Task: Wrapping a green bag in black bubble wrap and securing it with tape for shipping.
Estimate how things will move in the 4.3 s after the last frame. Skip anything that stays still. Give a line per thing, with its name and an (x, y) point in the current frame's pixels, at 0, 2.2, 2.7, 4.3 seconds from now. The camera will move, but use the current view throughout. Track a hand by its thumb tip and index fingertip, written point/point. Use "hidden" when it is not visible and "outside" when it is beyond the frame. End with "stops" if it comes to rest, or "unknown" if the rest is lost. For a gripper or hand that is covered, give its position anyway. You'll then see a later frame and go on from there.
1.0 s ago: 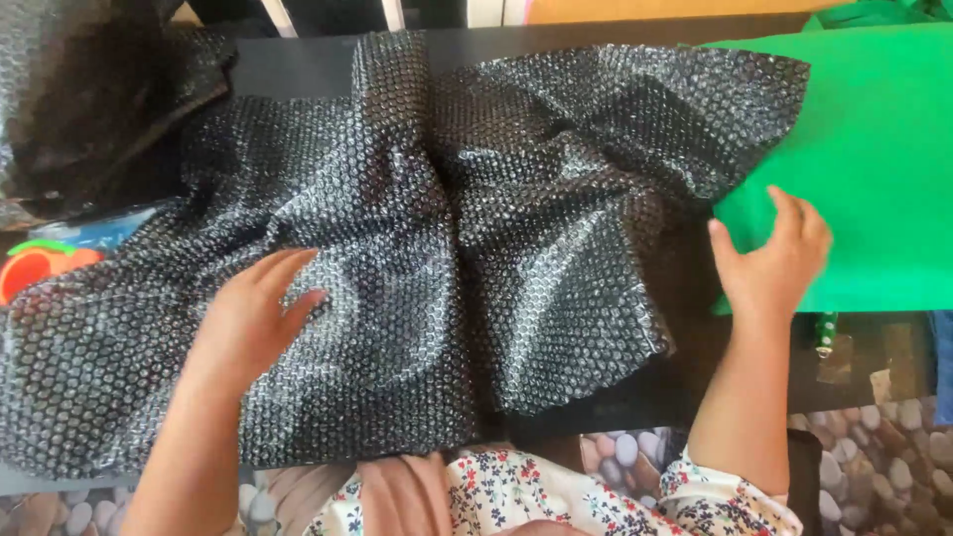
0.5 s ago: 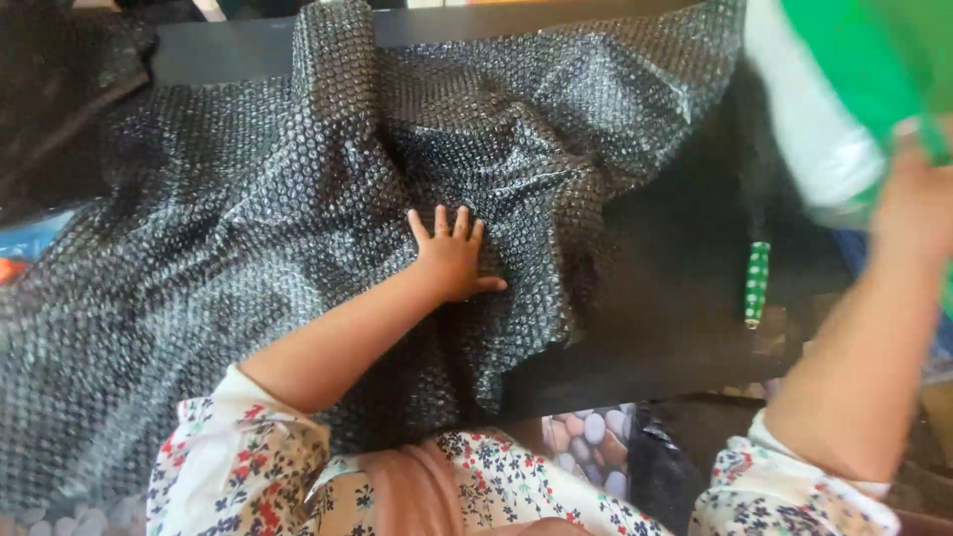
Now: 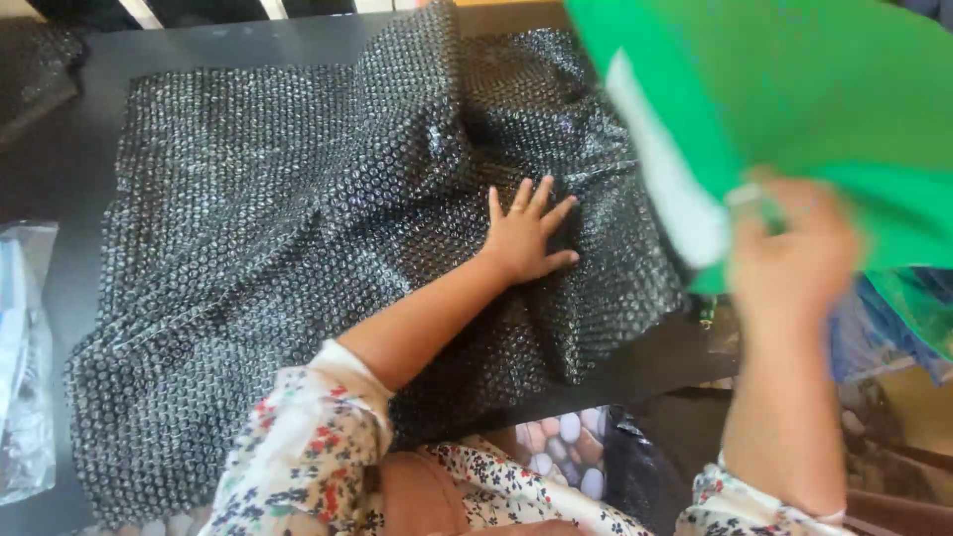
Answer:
green fabric bag: (782, 127) (594, 214) (402, 222) (393, 232)
black bubble wrap sheet: (380, 246) (463, 407) stops
left hand: (571, 256)/(565, 199) (452, 269)/(406, 205) (88, 315)/(72, 266) (119, 320)/(109, 273)

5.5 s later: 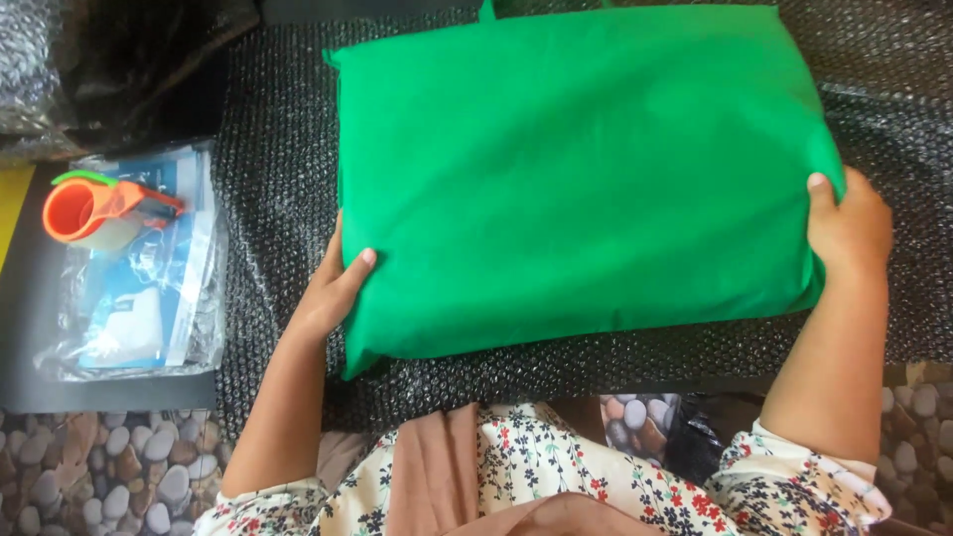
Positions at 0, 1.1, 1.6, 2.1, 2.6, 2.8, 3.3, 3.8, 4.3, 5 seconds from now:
green fabric bag: (581, 179) (608, 168) stops
black bubble wrap sheet: (566, 365) (566, 365) (529, 366) (479, 365) (410, 247) (415, 284) (393, 236) (398, 233) (381, 209) (855, 213)
left hand: (365, 250)/(339, 211) (301, 325)/(242, 293) (253, 383)/(212, 381) (328, 329)/(329, 285) (470, 353)/(467, 291) (396, 271)/(416, 250) (325, 14)/(323, 9) (370, 8)/outside (447, 203)/(414, 127) (454, 200)/(416, 126)
right hand: (817, 177)/(831, 170) (526, 287)/(509, 272) (526, 290)/(513, 273) (517, 317)/(510, 269) (450, 289)/(434, 271) (445, 292)/(446, 274) (449, 298)/(444, 273) (450, 291)/(454, 268) (752, 244)/(811, 206) outside

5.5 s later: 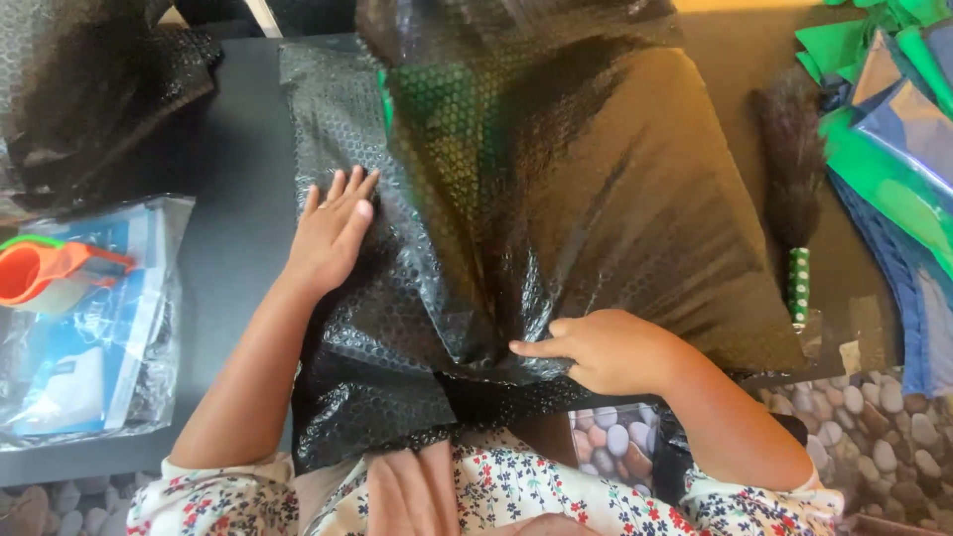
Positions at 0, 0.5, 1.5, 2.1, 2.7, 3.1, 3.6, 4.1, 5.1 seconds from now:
black bubble wrap sheet: (529, 223) (525, 225) (507, 246) (503, 246) (508, 252) (501, 244) (501, 236) (475, 229) (501, 230)
left hand: (369, 205)/(380, 172) (360, 179)/(378, 170) (366, 257)/(370, 193) (364, 255)/(370, 199) (373, 252)/(366, 199) (373, 251)/(356, 191) (357, 247)/(355, 206) (347, 231)/(334, 189) (349, 236)/(356, 197)
right hand: (578, 362)/(516, 351) (580, 383)/(535, 370) (556, 422)/(528, 387) (537, 310)/(554, 250) (523, 317)/(548, 251) (420, 292)/(420, 236) (414, 268)/(402, 241) (382, 315)/(365, 263) (653, 274)/(689, 241)

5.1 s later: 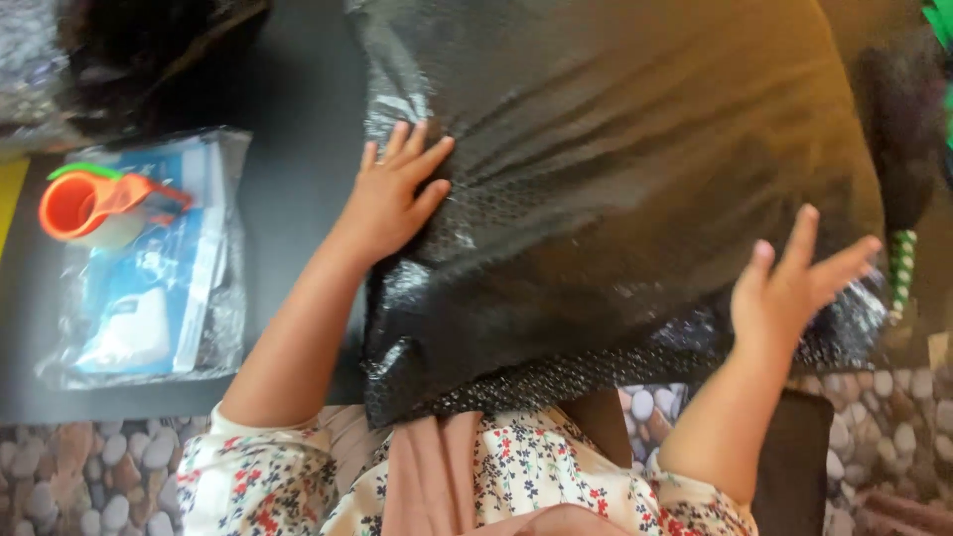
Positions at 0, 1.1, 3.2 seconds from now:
black bubble wrap sheet: (610, 186) (563, 191) hidden
left hand: (442, 183)/(448, 139) (383, 142)/(393, 121) unknown
right hand: (765, 244)/(808, 211) (749, 319)/(838, 262) outside

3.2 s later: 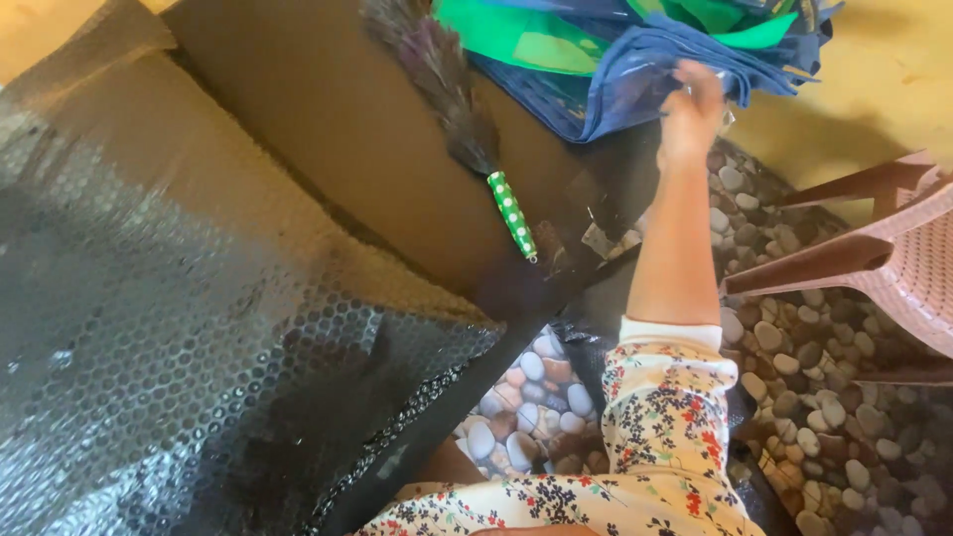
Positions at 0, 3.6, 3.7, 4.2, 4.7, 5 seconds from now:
black bubble wrap sheet: hidden hidden hidden (121, 398) (62, 452) (23, 481)
piece of clear tape: hidden (778, 113) (773, 160) (539, 201) outside outside
right hand: (671, 103)/(680, 70) (801, 124)/(797, 122) (792, 171)/(785, 166) (551, 209)/(555, 200) outside outside

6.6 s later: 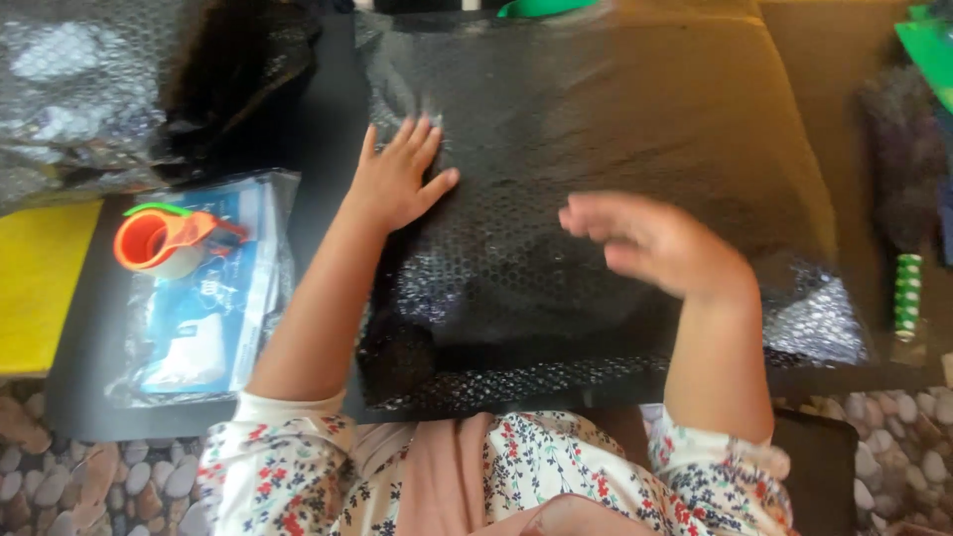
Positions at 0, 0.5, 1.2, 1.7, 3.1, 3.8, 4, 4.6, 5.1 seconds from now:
black bubble wrap sheet: (596, 201) (603, 199) (595, 215) (599, 213) (618, 185) (621, 196) (624, 191) (633, 167) (636, 171)
left hand: (452, 180)/(436, 123) (579, 351)/(583, 325) (598, 370)/(577, 298) (553, 333)/(564, 302) (590, 266)/(590, 257) (643, 326)/(655, 309) (607, 316)/(616, 278) (579, 300)/(578, 272) (582, 306)/(588, 274)
right hand: (603, 253)/(573, 207) (628, 329)/(619, 302) (630, 335)/(626, 329) (600, 376)/(603, 366) (622, 289)/(638, 286) (630, 291)/(623, 260) (660, 305)/(661, 272) outside outside

